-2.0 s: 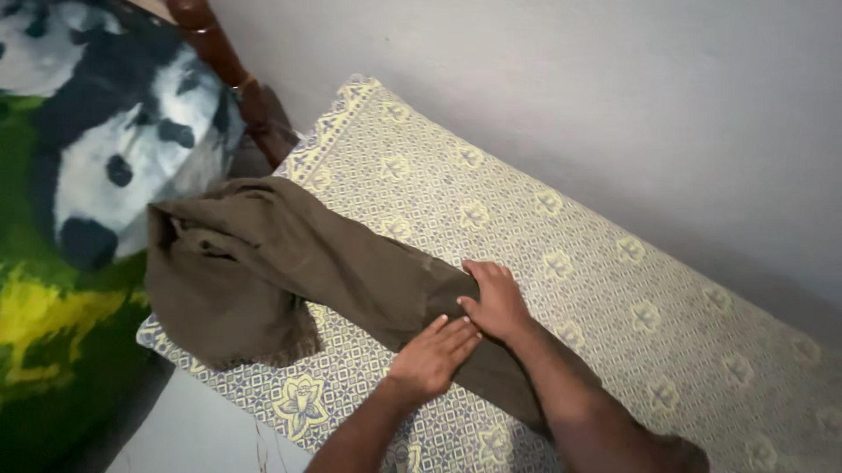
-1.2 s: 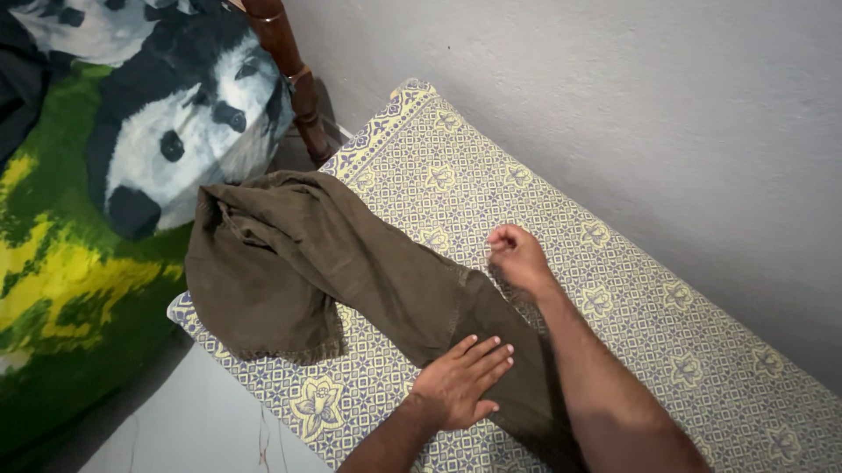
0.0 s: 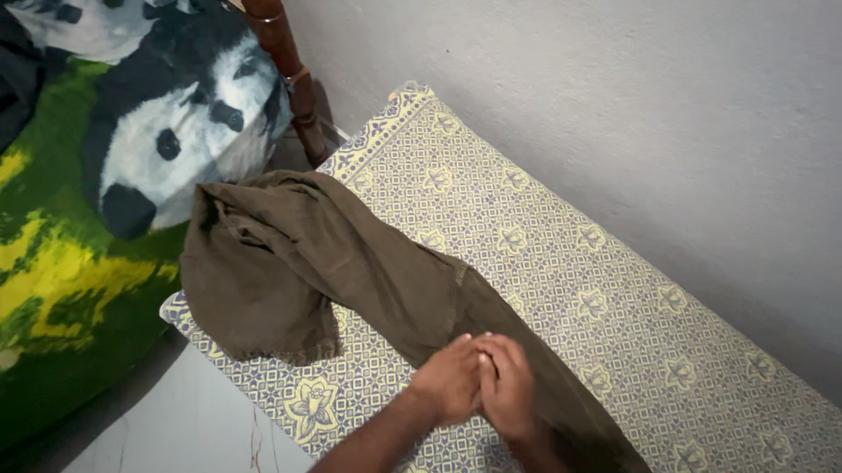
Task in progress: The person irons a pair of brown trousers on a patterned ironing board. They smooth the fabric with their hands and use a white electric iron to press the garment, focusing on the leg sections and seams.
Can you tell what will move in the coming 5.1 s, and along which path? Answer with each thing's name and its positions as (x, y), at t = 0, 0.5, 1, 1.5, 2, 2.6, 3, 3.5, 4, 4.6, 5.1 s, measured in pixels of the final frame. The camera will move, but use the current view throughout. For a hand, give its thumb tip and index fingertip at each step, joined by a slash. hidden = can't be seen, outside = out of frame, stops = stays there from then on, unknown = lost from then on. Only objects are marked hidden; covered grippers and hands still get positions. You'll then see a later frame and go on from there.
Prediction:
brown garment: (421, 296) (421, 296) (406, 258) (398, 236) (402, 242) (423, 257) (423, 257) (406, 287) (410, 286) (405, 286) (416, 287)
left hand: (487, 392)/(493, 354) (457, 304)/(462, 256) (466, 295)/(466, 267) (460, 287)/(475, 268) (472, 269)/(477, 262) (487, 262)/(492, 255) (428, 398)/(441, 368) (436, 390)/(433, 379) (420, 403)/(420, 390) (427, 369)/(411, 362) (459, 371)/(462, 348)
right hand: (483, 353)/(479, 340) (472, 389)/(454, 361) (438, 367)/(463, 320) (451, 360)/(454, 324) (446, 362)/(454, 320) (462, 358)/(457, 329) (459, 357)/(454, 325) (463, 353)/(450, 325) (462, 351)/(451, 321) (451, 351)/(445, 317) (483, 310)/(508, 267)

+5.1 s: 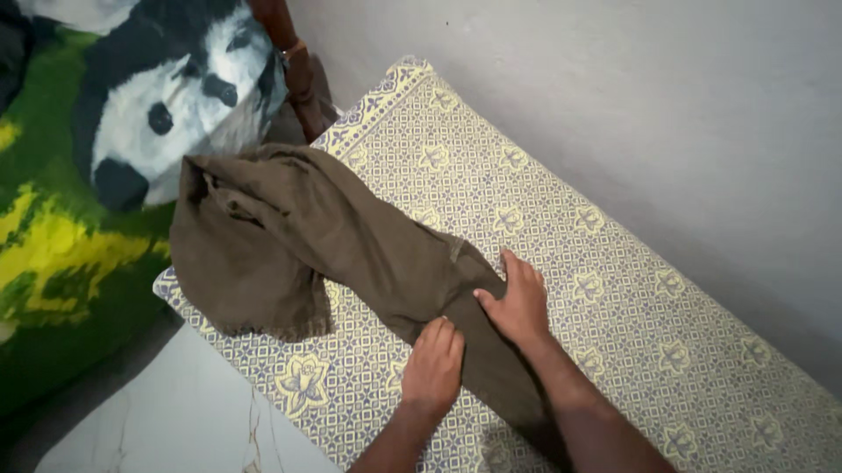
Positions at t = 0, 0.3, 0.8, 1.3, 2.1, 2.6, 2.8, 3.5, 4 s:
left hand: (456, 353)/(459, 330) (454, 351)/(456, 326) (454, 351)/(457, 328) (454, 350)/(455, 337) (453, 351)/(454, 335) (455, 351)/(459, 317) (454, 353)/(460, 317) (469, 358)/(460, 317) (475, 358)/(477, 303)
right hand: (480, 293)/(506, 251) (478, 298)/(478, 278) (481, 310)/(466, 303) (464, 328)/(455, 314) (470, 320)/(453, 306) (488, 292)/(475, 277) (494, 280)/(494, 270) (464, 266)/(464, 258) (468, 251)/(476, 243)

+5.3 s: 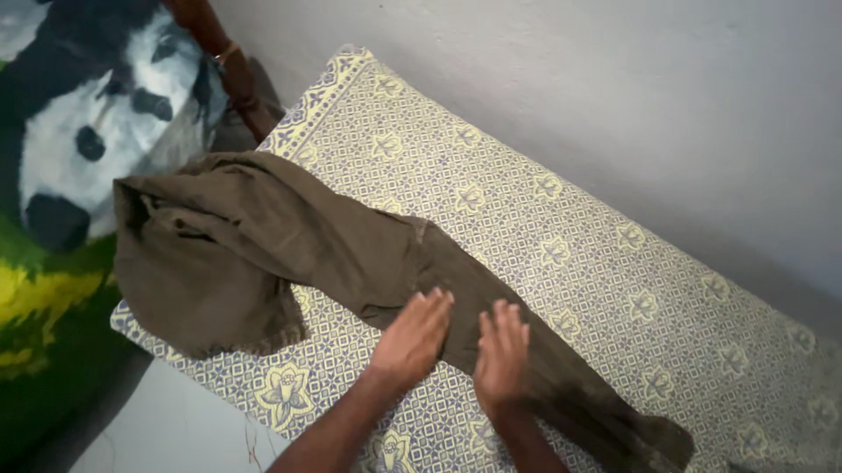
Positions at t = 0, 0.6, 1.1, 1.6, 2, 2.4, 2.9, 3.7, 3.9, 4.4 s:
white electric iron: hidden outside outside outside outside outside outside (510, 428) (497, 414) (478, 410)
left hand: (432, 331)/(443, 299) (466, 384)/(466, 334) (489, 357)/(478, 309) (462, 346)/(437, 308) (485, 362)/(477, 321) (553, 444)/(557, 396) (451, 405)/(449, 356) (430, 387)/(417, 342) (414, 382)/(406, 342) (392, 385)/(398, 348)
right hand: (475, 342)/(480, 312) (514, 366)/(538, 336) (558, 397)/(577, 376) (558, 439)/(576, 413) (584, 472)/(597, 445) outside outside (508, 421)/(529, 400) (495, 410)/(516, 392) (467, 403)/(488, 388)

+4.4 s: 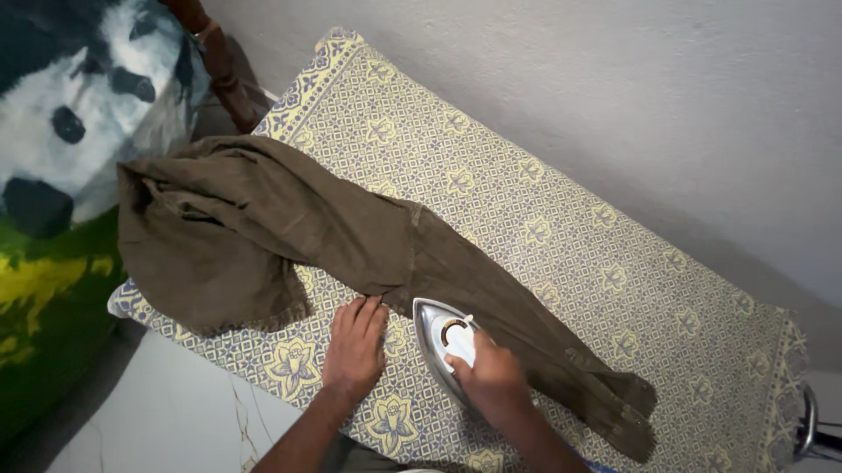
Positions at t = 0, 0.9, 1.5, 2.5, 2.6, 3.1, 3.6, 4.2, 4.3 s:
brown garment: (375, 243) (375, 243) (350, 206) (392, 249) (391, 247) (375, 238) (372, 234) stops
white electric iron: (458, 352) (439, 326) (439, 305) (446, 293) (446, 290) (440, 269) (437, 251) (439, 222) (438, 215)
left hand: (376, 340)/(382, 306) (435, 213)/(443, 194) (449, 264)/(457, 257) (441, 224)/(441, 217) (445, 219)/(444, 210) (421, 215)/(422, 204) (427, 196)/(423, 194) (409, 165)/(414, 155) (407, 256)/(401, 252)
right hand: (448, 356)/(468, 343) (428, 327)/(445, 320) (422, 330)/(448, 322) (427, 324)/(454, 320) (428, 320)/(454, 318) (428, 300)/(456, 287) (427, 277)/(453, 276) (433, 244)/(458, 239) (435, 238)/(458, 230)

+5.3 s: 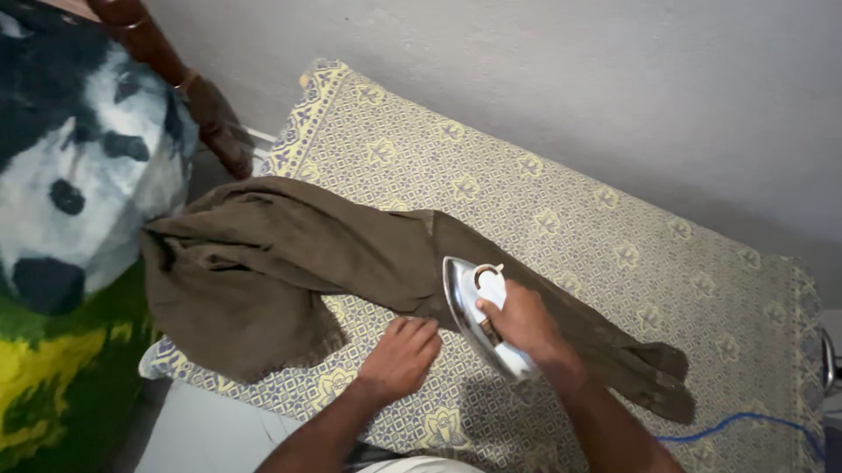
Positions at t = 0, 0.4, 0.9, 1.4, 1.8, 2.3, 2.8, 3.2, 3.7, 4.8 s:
brown garment: (395, 258) (395, 258) (395, 258) (395, 258) (395, 258) (377, 258) (374, 258) (391, 254) (384, 259) (432, 285)
white electric iron: (487, 313) (479, 333) (524, 348) (543, 366) (543, 381) (551, 364) (548, 355) (557, 361) (573, 369) (542, 335)
left hand: (428, 360)/(436, 337) (419, 352)/(428, 333) (437, 364)/(452, 338) (463, 360)/(458, 313) (509, 266)/(512, 256) (532, 280)/(530, 277) (530, 282)/(533, 279) (557, 290)/(552, 282) (563, 323)/(577, 309) (510, 271)/(512, 264)
right hand: (478, 303)/(500, 296) (470, 321)/(479, 322) (521, 330)/(526, 335) (536, 357)/(541, 358) (533, 379)/(547, 372) (545, 383)/(548, 371) (540, 374)/(540, 365) (556, 385)/(560, 377) (577, 388)/(575, 383) (520, 359)/(528, 333)

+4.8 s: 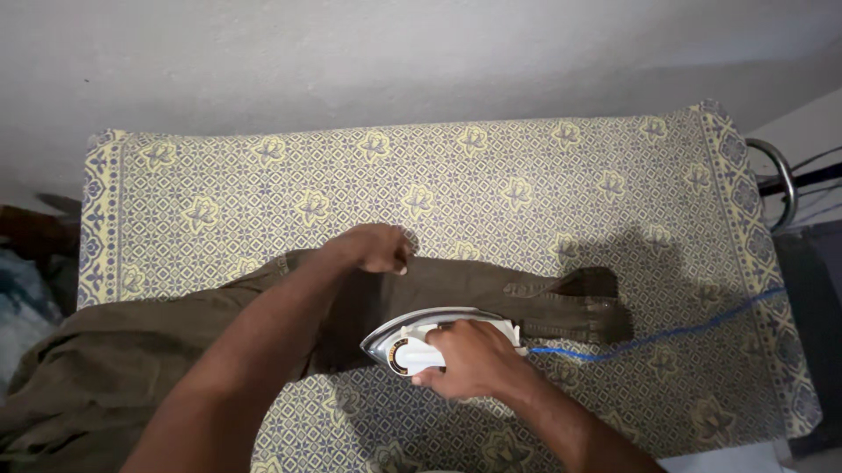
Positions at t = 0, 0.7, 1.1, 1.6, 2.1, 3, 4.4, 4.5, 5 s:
brown garment: (329, 328) (321, 324) (307, 327) (287, 328) (267, 333) (263, 319) stops
white electric iron: (438, 343) (426, 341) (417, 331) (410, 323) (390, 305) (379, 301) (339, 302) (336, 297) (367, 345)
left hand: (401, 276)/(404, 264) (377, 277)/(380, 262) (358, 248)/(346, 239) (316, 255)/(310, 250) (291, 264)/(281, 257) (353, 396)/(338, 358) (331, 395)/(315, 370) stops
right hand: (419, 384)/(427, 345) (407, 376)/(428, 347) (395, 357)/(417, 331) (389, 345)/(409, 313) (366, 312)/(394, 292) (357, 297)/(379, 281) (311, 285)/(333, 296) (306, 280)/(329, 291) (340, 330)/(363, 348)

